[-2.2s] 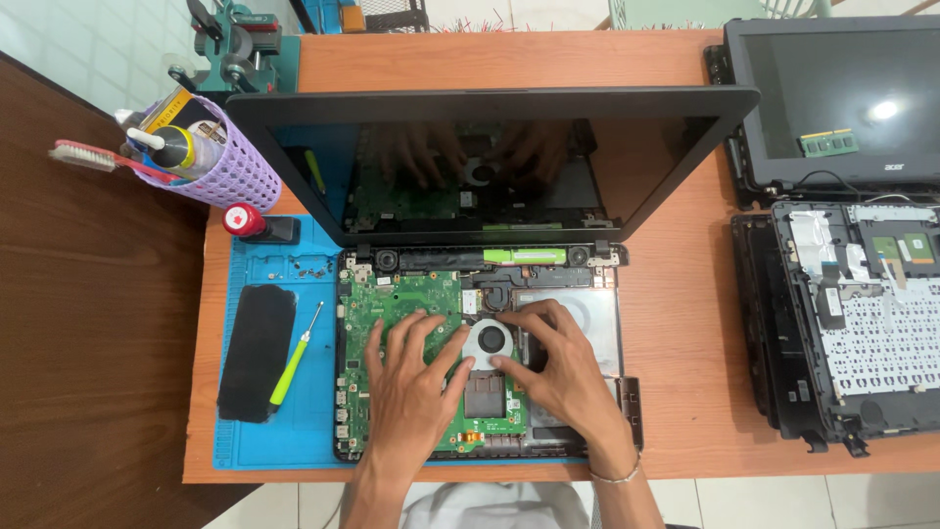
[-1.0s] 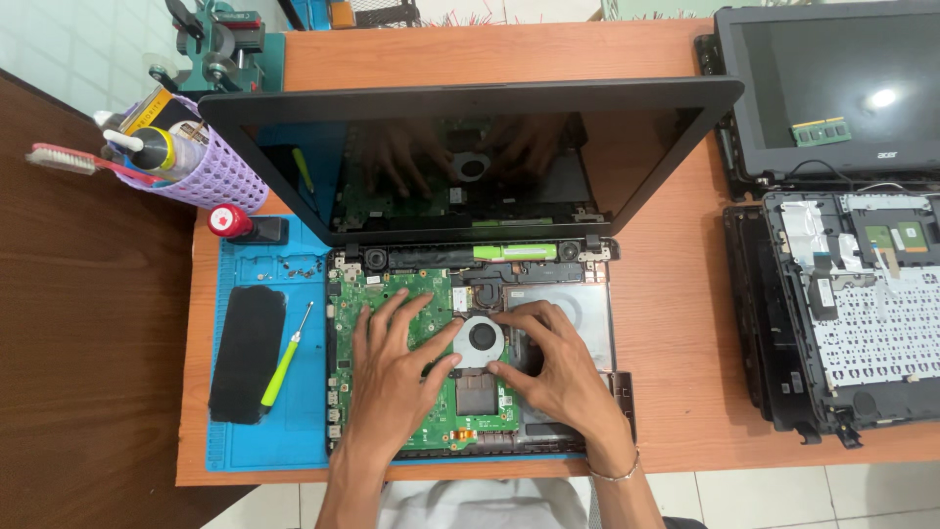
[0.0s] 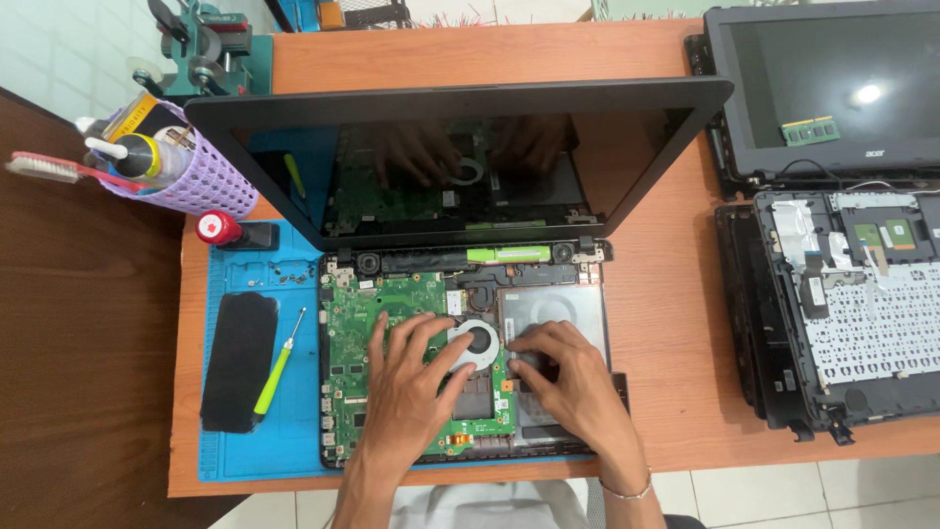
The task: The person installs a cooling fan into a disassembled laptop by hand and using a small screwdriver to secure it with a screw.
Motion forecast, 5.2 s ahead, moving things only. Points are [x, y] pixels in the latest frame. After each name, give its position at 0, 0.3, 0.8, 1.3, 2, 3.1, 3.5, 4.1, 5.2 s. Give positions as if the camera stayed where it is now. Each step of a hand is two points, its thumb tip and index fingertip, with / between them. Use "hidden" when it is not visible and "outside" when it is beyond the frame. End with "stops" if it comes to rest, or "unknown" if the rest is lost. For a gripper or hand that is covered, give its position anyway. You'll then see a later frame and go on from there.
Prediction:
small green screwdriver: [278, 369] [278, 369] [278, 369] [278, 369] [278, 369] [270, 379] [266, 379] [269, 390] [352, 380]
left hand: [471, 372]/[470, 340] [478, 374]/[475, 344] [467, 374]/[464, 341] [460, 375]/[460, 344] [425, 379]/[422, 362] [275, 391]/[257, 385] [267, 394]/[251, 386] [263, 408]/[253, 398] [341, 397]/[328, 383]
right hand: [514, 367]/[514, 347] [512, 364]/[511, 348] [492, 365]/[492, 329] [487, 367]/[487, 327] [481, 369]/[479, 330] [316, 347]/[302, 324] [308, 338]/[302, 327] [321, 326]/[300, 309] [407, 363]/[401, 344]

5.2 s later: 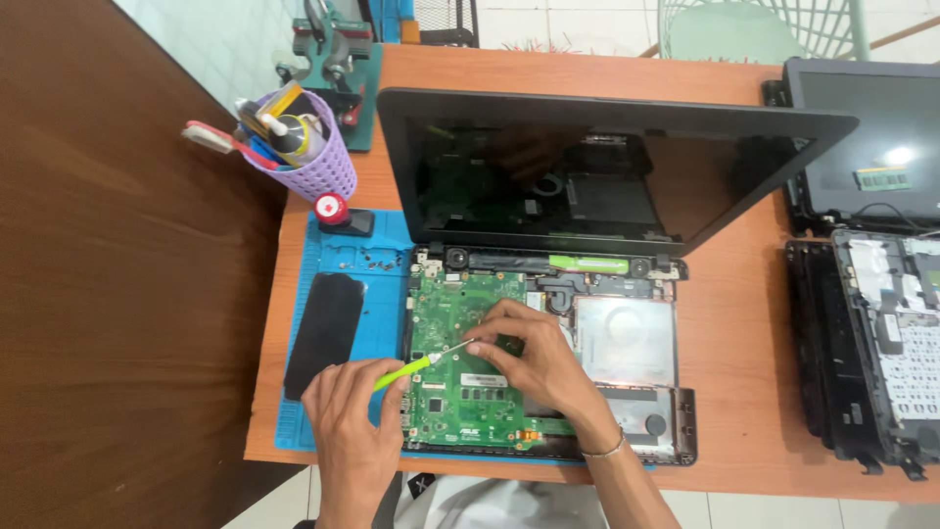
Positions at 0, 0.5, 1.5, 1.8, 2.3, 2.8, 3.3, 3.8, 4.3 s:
small green screwdriver: [416, 366] [438, 362] [467, 343] [482, 325] [492, 314] [495, 313] hidden hidden hidden
tiny screw: [473, 341] [496, 348] [508, 343] hidden hidden hidden hidden hidden hidden
left hand: [404, 382]/[394, 367] [425, 376]/[428, 353] [467, 356]/[465, 338] [483, 336]/[470, 327] [493, 322]/[482, 319] [498, 320]/[485, 317] [482, 330]/[499, 312] [497, 329]/[512, 310] [501, 329]/[512, 317]
right hand: [469, 353]/[463, 335] [493, 357]/[493, 341] [512, 353]/[513, 339] [518, 352]/[524, 313] [525, 343]/[525, 326] stops

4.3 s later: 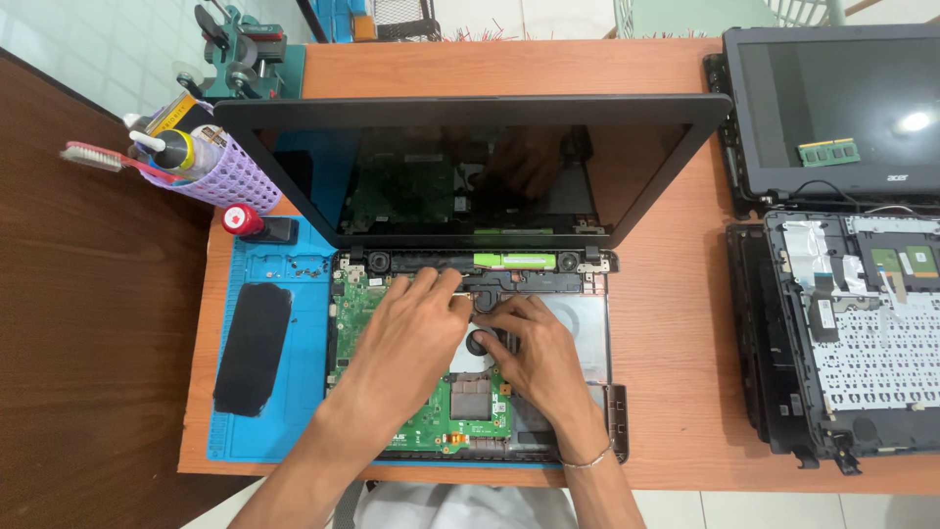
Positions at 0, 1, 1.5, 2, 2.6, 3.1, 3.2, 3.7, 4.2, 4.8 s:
left hand: [441, 330]/[452, 317] [444, 332]/[457, 317] [439, 330]/[449, 317] [429, 332]/[443, 316] [432, 330]/[444, 315] [431, 329]/[445, 314] [430, 329]/[445, 314] [435, 330]/[449, 315] [429, 339]/[451, 315] [393, 343]/[379, 339]
right hand: [479, 338]/[479, 320] [481, 340]/[483, 322] [481, 340]/[481, 321] [479, 339]/[483, 319] [480, 338]/[482, 316] [479, 336]/[481, 316] [480, 337]/[482, 315] [480, 336]/[484, 316] [482, 336]/[484, 316] [456, 342]/[459, 322]

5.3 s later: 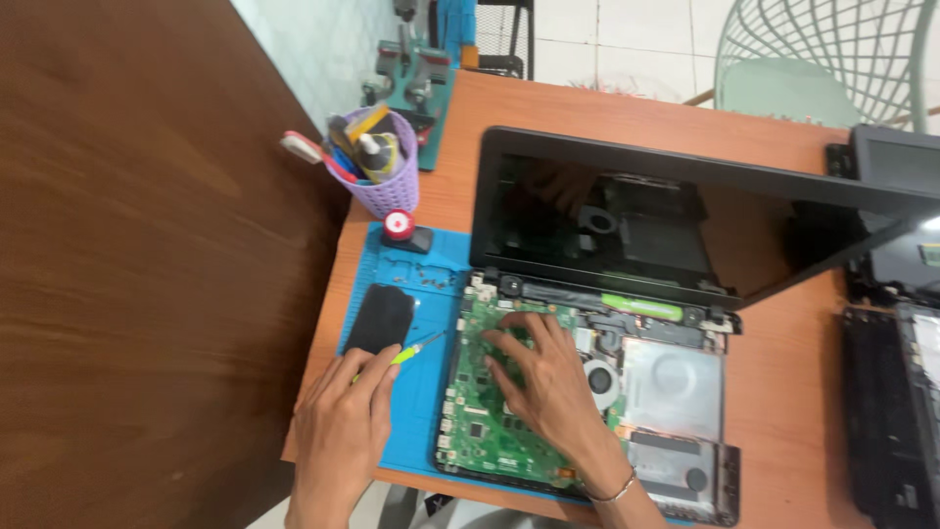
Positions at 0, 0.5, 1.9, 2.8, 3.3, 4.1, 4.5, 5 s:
small green screwdriver: [405, 354] [379, 350] [375, 307] [366, 341] [365, 350] [368, 357] [397, 361] [491, 378]
tiny screw: hidden hidden hidden [415, 310] [417, 317] [419, 326] [450, 330] [539, 358]
left hand: [394, 372]/[395, 349] [367, 367]/[371, 344] [372, 313]/[369, 303] [356, 345]/[356, 337] [353, 352]/[356, 345] [354, 359]/[358, 353] [381, 363]/[383, 359] [478, 375]/[474, 372]
right hand: [495, 365]/[488, 336] [415, 371]/[419, 323] [435, 323]/[432, 295] [416, 322]/[419, 305] [421, 327]/[421, 318] [419, 333]/[422, 320] [450, 340]/[456, 328] [540, 363]/[544, 351]

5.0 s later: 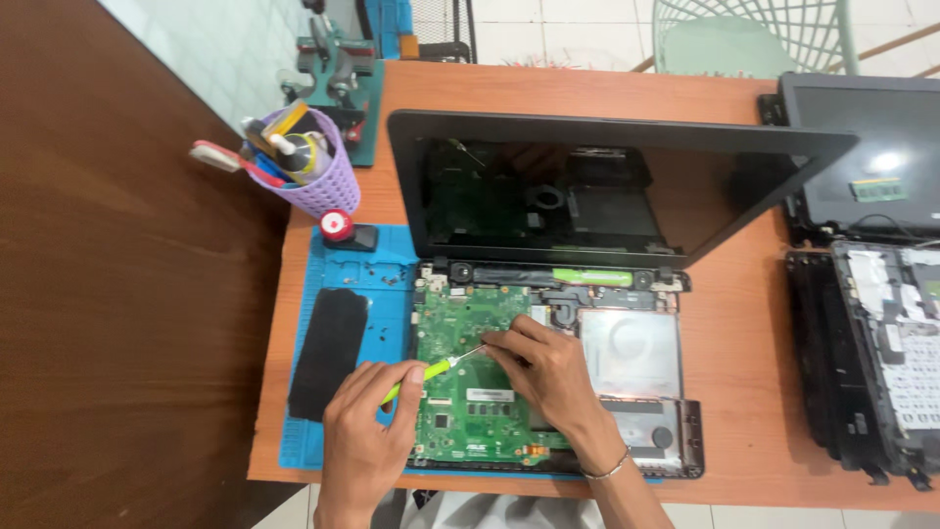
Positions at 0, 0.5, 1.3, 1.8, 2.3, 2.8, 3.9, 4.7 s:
small green screwdriver: [432, 372] [457, 366] [485, 332] [492, 329] hidden hidden hidden hidden
tiny screw: [483, 345] [505, 344] [525, 332] hidden hidden hidden hidden hidden
left hand: [417, 371]/[416, 369] [443, 369]/[441, 364] [493, 335]/[479, 330] [502, 332]/[488, 328] [506, 335]/[493, 329] [498, 342]/[504, 332] [520, 341]/[516, 325] [506, 350]/[520, 332]
right hand: [485, 350]/[487, 338] [509, 349]/[509, 335] [536, 340]/[534, 322] [532, 346]/[531, 335] [531, 345]/[529, 333] [531, 349]/[531, 333] [528, 383]/[535, 329] [526, 383]/[532, 328]

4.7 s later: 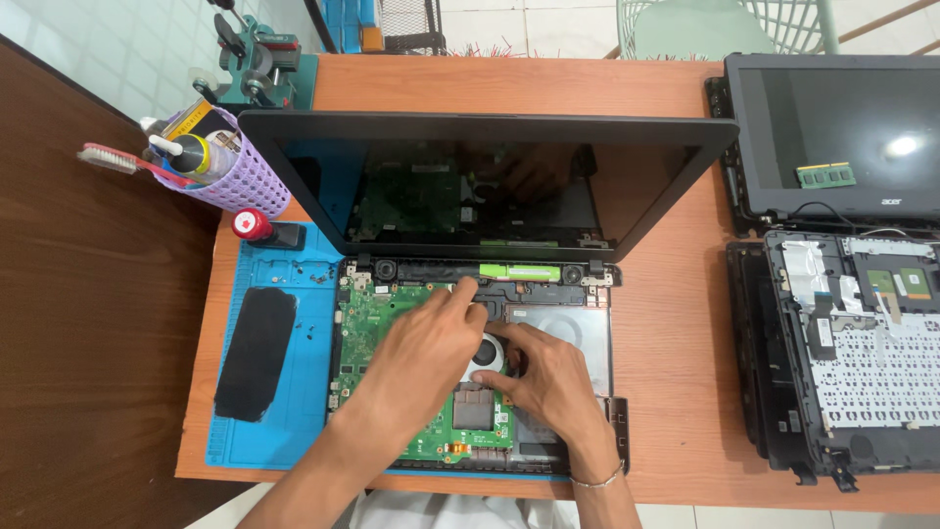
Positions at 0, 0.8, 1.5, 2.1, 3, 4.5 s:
left hand: [449, 347]/[462, 329] [435, 346]/[450, 322] [428, 345]/[443, 318] [450, 343]/[461, 328] [445, 339]/[458, 324] [454, 341]/[462, 325]

